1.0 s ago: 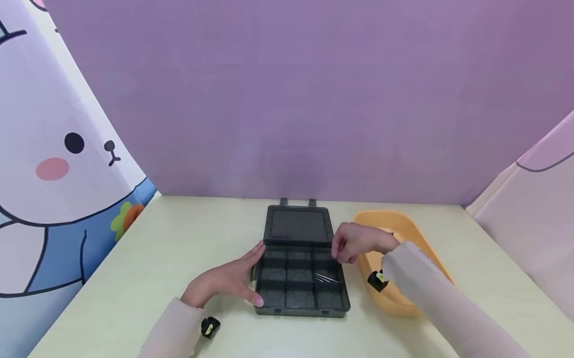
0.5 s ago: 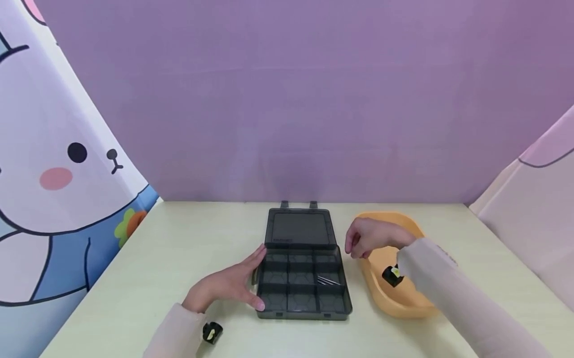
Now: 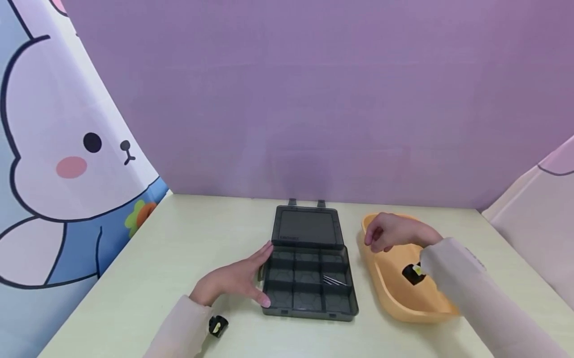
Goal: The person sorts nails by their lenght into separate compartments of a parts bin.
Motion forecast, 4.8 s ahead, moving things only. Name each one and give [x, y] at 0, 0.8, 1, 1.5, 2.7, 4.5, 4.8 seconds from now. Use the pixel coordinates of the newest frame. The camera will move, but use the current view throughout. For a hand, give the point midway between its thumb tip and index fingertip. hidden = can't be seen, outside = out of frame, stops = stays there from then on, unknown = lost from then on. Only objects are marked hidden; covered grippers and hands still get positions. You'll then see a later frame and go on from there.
right hand: [370, 250] [382, 243] [385, 242] [389, 242] [394, 243] [394, 251] [396, 250]

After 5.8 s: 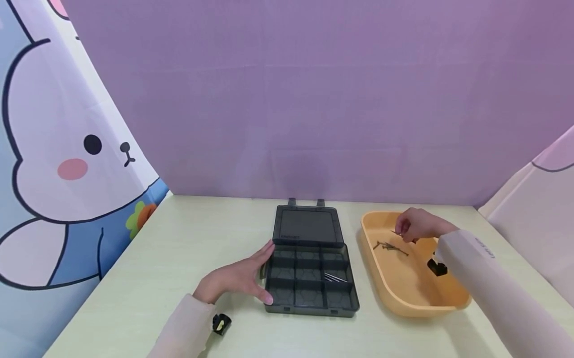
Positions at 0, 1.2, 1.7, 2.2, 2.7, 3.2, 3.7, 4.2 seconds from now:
long silver nail: [395, 233] [396, 232] [388, 234] [376, 238] [363, 244] [351, 249] [341, 256] [334, 263]
right hand: [400, 239] [402, 239] [394, 240] [382, 245] [368, 248] [356, 253] [346, 261] [339, 267]

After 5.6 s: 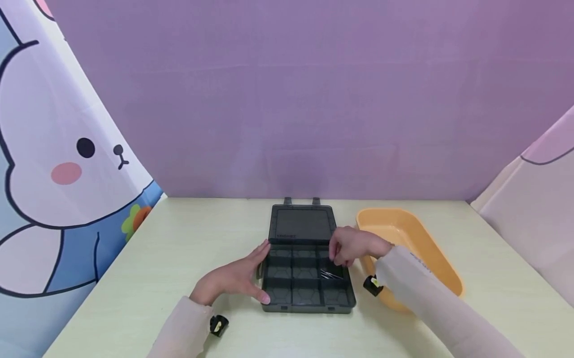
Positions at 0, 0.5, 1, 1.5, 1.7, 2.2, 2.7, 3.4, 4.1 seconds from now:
right hand: [334, 264] [343, 256] [355, 248] [369, 243] [374, 243] [383, 243] [389, 241] [390, 244] [389, 247]

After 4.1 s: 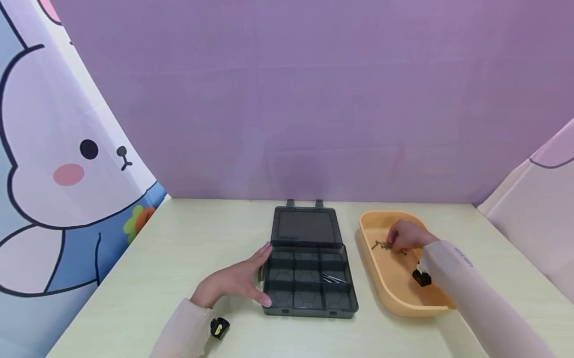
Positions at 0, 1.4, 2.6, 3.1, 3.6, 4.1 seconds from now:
long silver nail: hidden [394, 244] [391, 242] [384, 244] [375, 244] [362, 250]
right hand: [392, 249] [394, 247] [394, 245] [386, 249] [378, 249] [366, 252]

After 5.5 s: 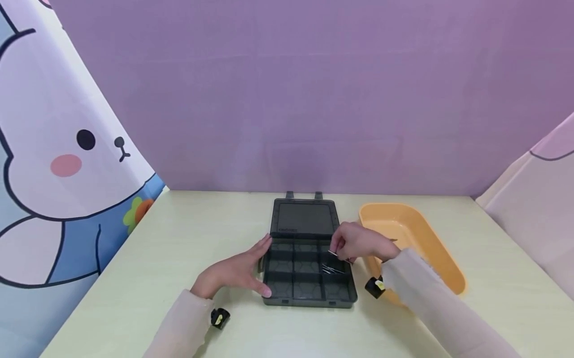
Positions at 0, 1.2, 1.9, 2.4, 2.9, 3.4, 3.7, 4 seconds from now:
right hand: [334, 256] [334, 256] [354, 243] [367, 235] [372, 233] [370, 235] [371, 236] [372, 241]

